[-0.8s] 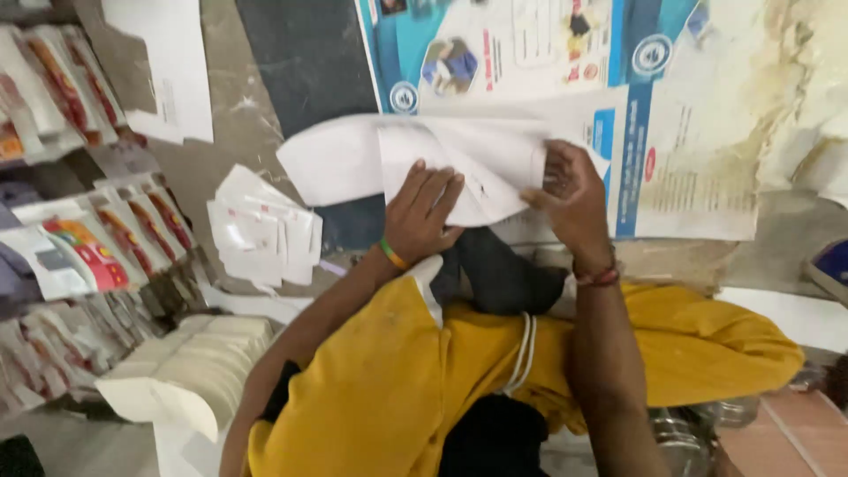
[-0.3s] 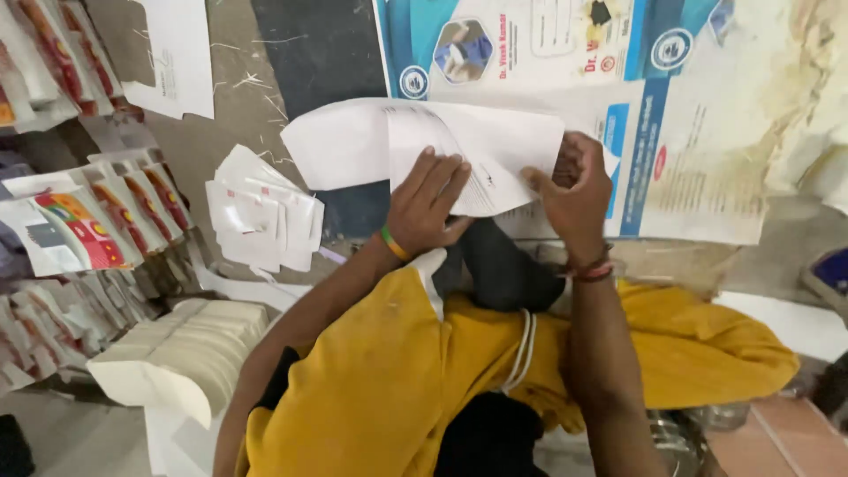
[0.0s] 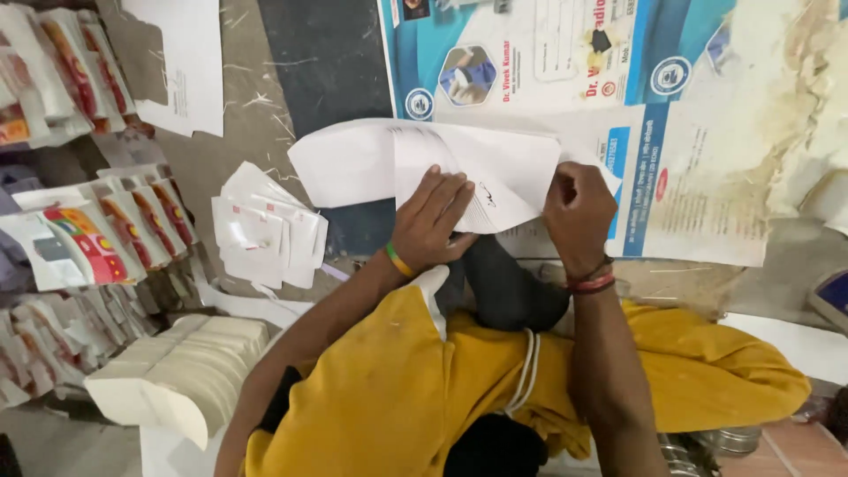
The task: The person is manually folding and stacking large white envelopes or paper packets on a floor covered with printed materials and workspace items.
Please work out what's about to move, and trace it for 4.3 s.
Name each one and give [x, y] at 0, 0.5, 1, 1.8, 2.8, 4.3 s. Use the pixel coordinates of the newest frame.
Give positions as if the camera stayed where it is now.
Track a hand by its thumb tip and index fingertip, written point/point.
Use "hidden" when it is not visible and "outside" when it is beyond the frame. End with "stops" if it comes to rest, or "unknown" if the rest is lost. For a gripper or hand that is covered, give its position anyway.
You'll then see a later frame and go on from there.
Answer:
stack of white envelope blanks: [453, 166] [448, 171] [450, 178] [440, 164] [450, 150] [430, 165]
left hand: [476, 222]/[467, 185] [473, 226]/[466, 188] [474, 228]/[465, 188] [480, 236]/[453, 193] [481, 219]/[452, 175] [465, 216]/[435, 177]
right hand: [535, 183]/[554, 162] [535, 179]/[551, 159] [536, 192]/[547, 167] [519, 191]/[531, 169] [520, 165]/[537, 149] [507, 161]/[515, 147]

